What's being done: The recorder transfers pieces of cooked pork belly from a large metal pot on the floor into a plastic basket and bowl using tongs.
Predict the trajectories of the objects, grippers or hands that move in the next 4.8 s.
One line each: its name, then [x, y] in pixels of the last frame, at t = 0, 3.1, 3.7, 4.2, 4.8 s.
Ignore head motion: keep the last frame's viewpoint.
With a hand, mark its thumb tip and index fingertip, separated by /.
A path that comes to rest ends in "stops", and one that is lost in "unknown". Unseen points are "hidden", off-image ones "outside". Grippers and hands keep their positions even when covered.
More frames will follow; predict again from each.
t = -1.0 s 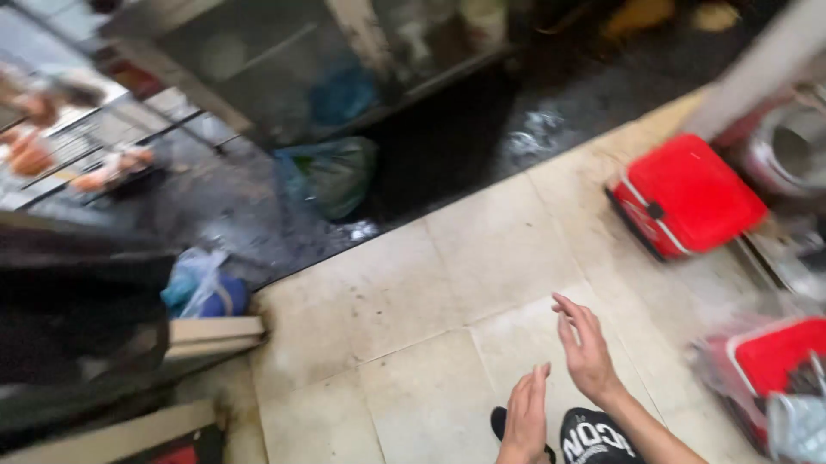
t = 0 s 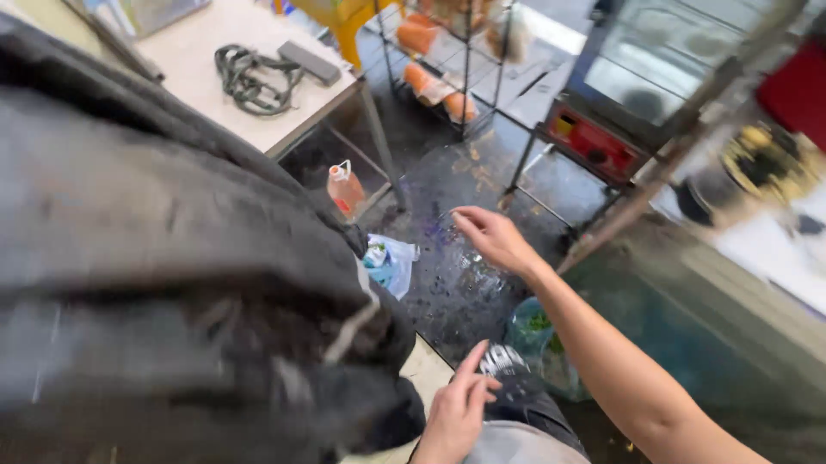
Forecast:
yellow-green woven plastic basket: hidden [275, 6] outside outside [545, 134]
left hand: [481, 383]/[481, 349] [270, 45]/[264, 41] outside outside/[342, 7] [548, 111]/[536, 146]
right hand: [459, 221]/[456, 213] outside outside outside [467, 160]/[476, 175]

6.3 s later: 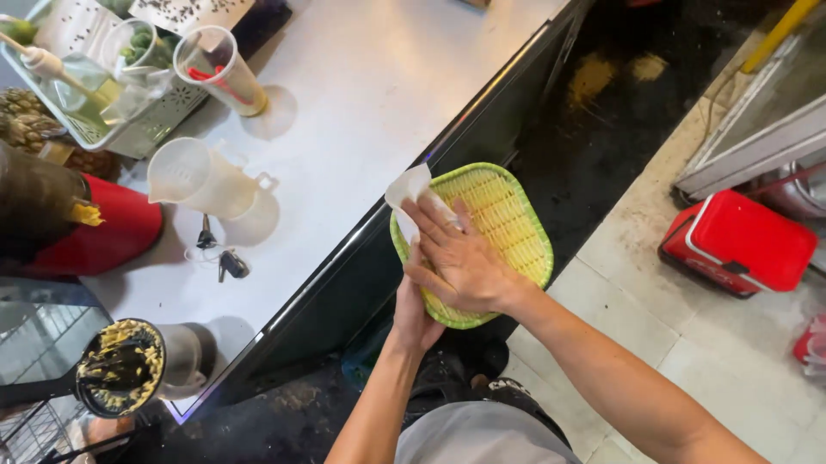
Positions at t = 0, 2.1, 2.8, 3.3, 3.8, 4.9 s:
yellow-green woven plastic basket: [480, 240] hidden outside outside outside outside
right hand: [407, 271]/[403, 213] [684, 55]/[637, 75] outside outside outside outside

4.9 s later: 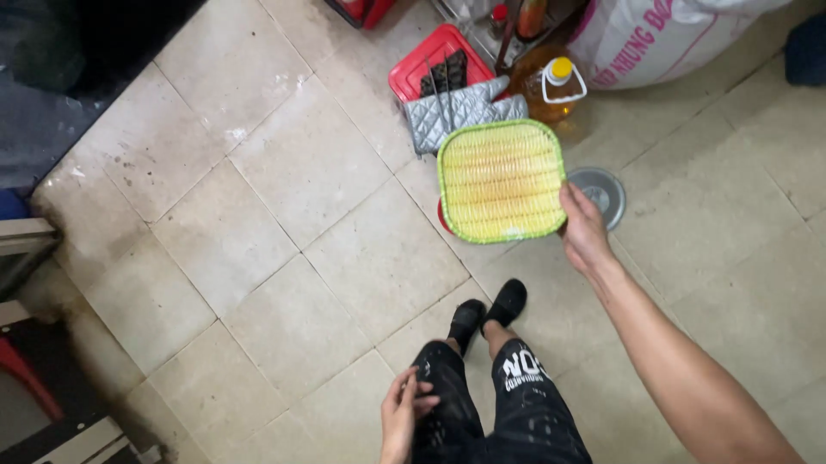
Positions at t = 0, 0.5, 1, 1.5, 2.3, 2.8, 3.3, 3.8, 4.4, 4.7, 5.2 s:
yellow-green woven plastic basket: [502, 180] [399, 221] [439, 214] [448, 211] [405, 221] [417, 223] stops
metal tongs: [443, 101] [443, 101] hidden hidden [552, 201] [506, 220] [506, 218] [504, 215] [525, 216] stops
left hand: [414, 383]/[418, 373] [364, 227]/[378, 218] [417, 205]/[433, 204] [417, 201]/[431, 194] [376, 221]/[390, 209] [385, 218]/[395, 209] stops
right hand: [566, 192]/[553, 180] [437, 196]/[432, 192] unknown

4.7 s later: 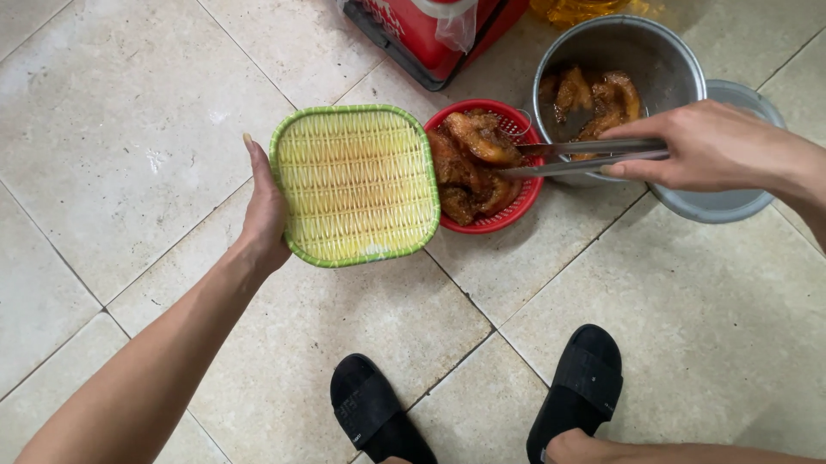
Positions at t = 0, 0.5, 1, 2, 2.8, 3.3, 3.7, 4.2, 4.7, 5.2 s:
yellow-green woven plastic basket: [355, 186] [356, 190] [360, 190] [379, 172] [435, 121] [392, 131] [394, 146] [408, 153] [382, 160] [351, 182]
metal tongs: [600, 157] [599, 161] [587, 162] [640, 128] [486, 156] [520, 159] [525, 152] [488, 158] [552, 106] [568, 162]
large long pork belly piece: [497, 191] [497, 191] [495, 192] [498, 149] [398, 85] [371, 101] [369, 115] [387, 113] [367, 124] [338, 148]
left hand: [250, 147]/[297, 155] [254, 147]/[308, 157] [259, 148]/[307, 158] [288, 144]/[333, 154] [321, 133]/[376, 121] [272, 127]/[337, 109] [267, 135]/[328, 123] [282, 136]/[349, 125] [262, 142]/[318, 131] [244, 160]/[296, 150]
right hand: [622, 177]/[617, 140] [622, 175]/[615, 152] [611, 180]/[598, 158] [700, 141]/[679, 116] [512, 194]/[490, 165] [549, 191]/[539, 159] [563, 200]/[544, 136] [527, 200]/[499, 144] [586, 144]/[573, 89] [585, 197]/[576, 146]

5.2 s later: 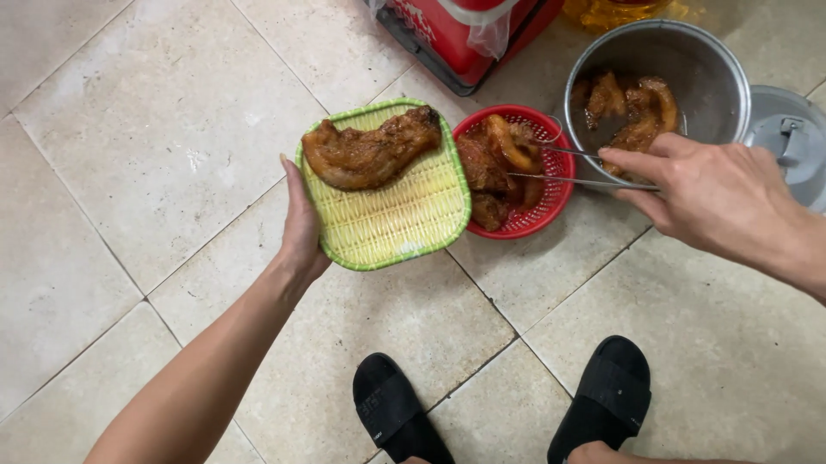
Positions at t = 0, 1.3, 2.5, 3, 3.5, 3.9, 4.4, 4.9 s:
yellow-green woven plastic basket: [383, 184] [409, 192] [376, 197] [404, 190] [416, 191] [393, 194] [388, 194] [385, 199]
metal tongs: [604, 170] [545, 182] [588, 170] [565, 159] [536, 159] [612, 174] [609, 172] [636, 150]
large long pork belly piece: [370, 151] [395, 152] [364, 161] [374, 155] [399, 144] [381, 150] [376, 151] [374, 158]
small curved pork belly piece: [512, 144] [435, 194] [411, 193] [441, 195] [463, 191] [439, 193] [435, 195] [431, 200]
reddish pork belly piece: [479, 165] hidden [478, 156] [412, 164] [385, 192] [365, 198] [360, 199] [358, 205]
orange-brown pork belly piece: hidden [514, 178] [514, 178] [514, 178] [514, 178] [514, 178] [515, 172] [506, 148]
left hand: [284, 162]/[331, 152] [310, 155]/[361, 151] [283, 167]/[326, 159] [291, 157]/[362, 150] [287, 162]/[360, 156] [273, 169]/[341, 167] stops
right hand: [621, 205]/[613, 154] [599, 204]/[552, 183] [614, 196]/[596, 165] [617, 182]/[582, 149] [586, 181]/[529, 142] [626, 187]/[627, 161] [628, 198]/[629, 166] [660, 175]/[652, 144]

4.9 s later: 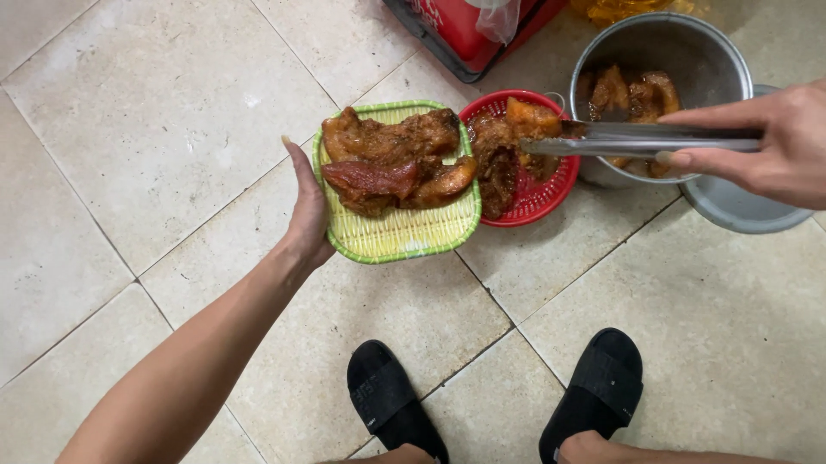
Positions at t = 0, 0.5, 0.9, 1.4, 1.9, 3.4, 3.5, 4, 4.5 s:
yellow-green woven plastic basket: [396, 182] [457, 198] [433, 198] [398, 240] [365, 252] [376, 227] stops
metal tongs: [652, 139] [557, 137] [718, 100] [635, 146] [613, 146] [735, 127] [739, 129] [724, 121] [684, 108]
large long pork belly piece: [388, 138] [455, 140] [437, 141] [400, 194] [362, 217] [369, 189] stops
small curved pork belly piece: [441, 186] [506, 216] [481, 215] [437, 256] [396, 263] [405, 234] stops
reddish pork belly piece: [374, 183] hidden [520, 184] [421, 234] [339, 252] [513, 183] stops
orange-brown pork belly piece: [532, 126] [459, 161] [430, 166] [394, 213] [359, 231] hidden [363, 204] stops
golden glazed pork belly piece: [639, 122] [639, 122] [639, 122] [639, 122] [639, 122] [639, 122] [677, 139] [678, 135] [657, 97]
left hand: [286, 148]/[348, 145] [347, 150]/[415, 150] [319, 159]/[384, 162] [296, 202]/[357, 208] [294, 221]/[335, 239] [423, 146]/[413, 148] [444, 159]/[429, 150] [451, 180]/[447, 169] [452, 181]/[448, 169]
right hand: [675, 165]/[668, 134] [597, 158]/[548, 109] [764, 113]/[747, 75] [677, 168]/[667, 153] [613, 137]/[606, 126] [757, 127]/[797, 152] [768, 125]/[804, 156] [754, 123]/[792, 147] [717, 119]/[725, 109]

